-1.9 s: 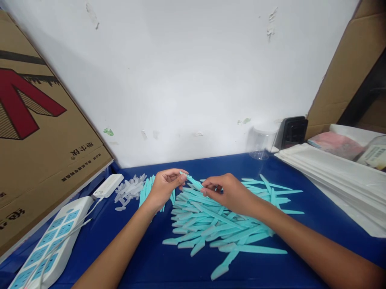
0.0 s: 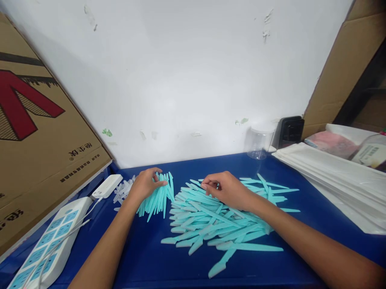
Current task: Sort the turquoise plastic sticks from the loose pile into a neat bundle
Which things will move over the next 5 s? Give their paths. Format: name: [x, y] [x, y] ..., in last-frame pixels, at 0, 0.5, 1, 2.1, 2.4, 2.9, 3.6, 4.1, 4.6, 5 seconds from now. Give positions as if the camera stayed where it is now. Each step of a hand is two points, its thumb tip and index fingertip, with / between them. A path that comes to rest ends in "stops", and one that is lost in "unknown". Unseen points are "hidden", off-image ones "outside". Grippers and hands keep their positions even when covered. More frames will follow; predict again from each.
small bunch of turquoise plastic sticks: hidden hidden [201, 188] [196, 187] [195, 183] [194, 184] [201, 172] [199, 172] [193, 184] [193, 186]
left hand: [167, 182]/[161, 173] [174, 172]/[172, 170] [183, 179]/[183, 179] [185, 176]/[188, 184] [185, 175]/[182, 184] [182, 173]/[174, 186] [135, 167]/[130, 177] [135, 173]/[129, 179] [197, 189]/[201, 184] [195, 188]/[195, 193]
right hand: [204, 185]/[206, 195] [205, 200]/[210, 196] [210, 194]/[218, 197] [203, 191]/[208, 201] [203, 185]/[211, 198] [202, 185]/[212, 197] [209, 175]/[217, 185] [207, 177]/[216, 186] [207, 205]/[209, 201] [199, 197]/[202, 204]

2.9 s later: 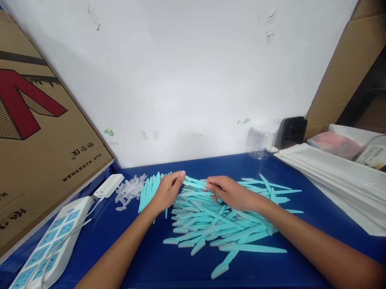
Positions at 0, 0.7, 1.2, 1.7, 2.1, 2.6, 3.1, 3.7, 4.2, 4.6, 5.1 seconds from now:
small bunch of turquoise plastic sticks: [197, 184] [203, 172] [202, 172] [196, 184] [196, 186] [178, 171] [158, 186] hidden hidden hidden hidden
turquoise plastic stick: hidden hidden hidden hidden hidden [195, 194] [204, 202] [203, 192] [197, 189] [197, 186] [204, 178]
left hand: [185, 173]/[176, 186] [136, 166]/[132, 177] [137, 173]/[130, 179] [200, 189]/[203, 185] [199, 189]/[198, 193] [178, 171]/[178, 176] [165, 185]/[153, 188] [170, 177]/[168, 172] [190, 189]/[193, 186] [188, 180]/[186, 186] [139, 178]/[130, 184]
right hand: [205, 185]/[215, 197] [212, 175]/[220, 186] [209, 177]/[219, 187] [210, 205]/[212, 202] [202, 198]/[205, 204] [201, 190]/[198, 205] [203, 199]/[199, 211] [204, 193]/[207, 207] [204, 187]/[212, 201] [204, 186]/[204, 197] [207, 181]/[211, 191]

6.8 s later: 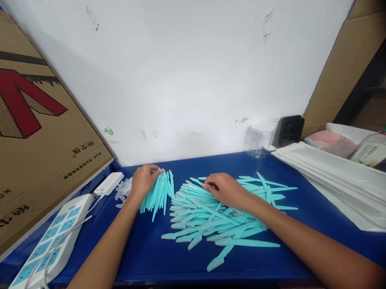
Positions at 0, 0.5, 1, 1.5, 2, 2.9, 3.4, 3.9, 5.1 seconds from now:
small bunch of turquoise plastic sticks: hidden hidden [203, 185] [198, 181] [196, 178] [197, 178] [196, 183] [196, 183] [201, 176]
left hand: [163, 169]/[159, 171] [161, 166]/[159, 168] [172, 170]/[171, 170] [187, 175]/[185, 181] [184, 174]/[183, 175] [183, 171]/[183, 171] [184, 174]/[184, 171] [184, 174]/[184, 173] [138, 179]/[135, 178]
right hand: [205, 185]/[212, 195] [203, 196]/[209, 193] [206, 190]/[214, 193] [205, 182]/[211, 186] [202, 176]/[205, 183] [201, 179]/[204, 187] [198, 191]/[206, 196] [200, 191]/[208, 196] [206, 181]/[209, 188]

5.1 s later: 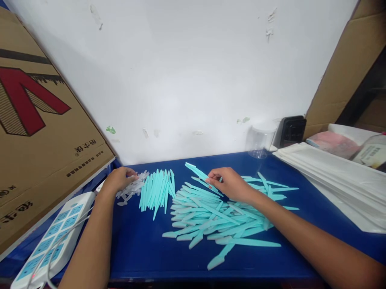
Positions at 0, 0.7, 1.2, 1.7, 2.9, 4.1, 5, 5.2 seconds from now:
left hand: [139, 178]/[136, 176] [140, 187]/[137, 174] [142, 180]/[137, 171] [140, 176]/[134, 169] [143, 169]/[141, 166] [142, 171]/[143, 171] [136, 181]/[130, 174] [137, 186]/[134, 178]

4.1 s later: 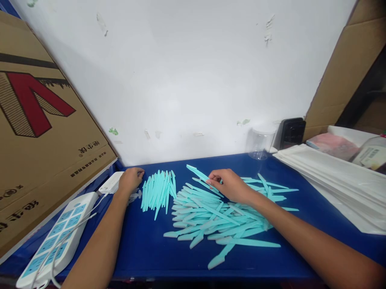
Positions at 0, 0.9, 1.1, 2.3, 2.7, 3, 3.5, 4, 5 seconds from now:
left hand: [144, 172]/[144, 172] [138, 181]/[133, 175] [139, 186]/[136, 178] [140, 191]/[138, 193] [142, 191]/[139, 193] [138, 192]/[138, 193] [139, 189]/[139, 189] [147, 191]/[143, 196] [140, 192]/[139, 193]

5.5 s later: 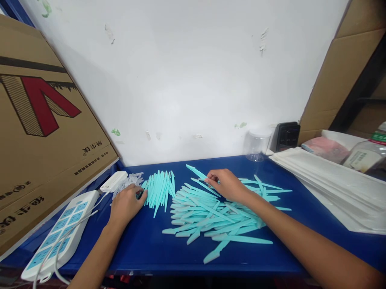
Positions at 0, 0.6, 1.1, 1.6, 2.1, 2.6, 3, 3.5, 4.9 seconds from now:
small bunch of turquoise plastic sticks: [202, 176] [202, 177] [202, 176] [202, 176] [202, 176] [203, 176] [203, 176] [203, 176] [194, 175]
left hand: [145, 191]/[143, 192] [144, 191]/[140, 196] [145, 189]/[140, 194] [149, 190]/[144, 196] [146, 190]/[143, 197] [146, 191]/[142, 197] [144, 190]/[141, 193] [143, 189]/[140, 191] [196, 176]/[199, 182]
right hand: [204, 179]/[209, 186] [204, 179]/[209, 186] [204, 180]/[209, 186] [204, 179]/[209, 186] [205, 179]/[209, 186] [205, 180]/[209, 186] [205, 179]/[209, 186] [204, 180]/[209, 186] [197, 184]/[200, 191]

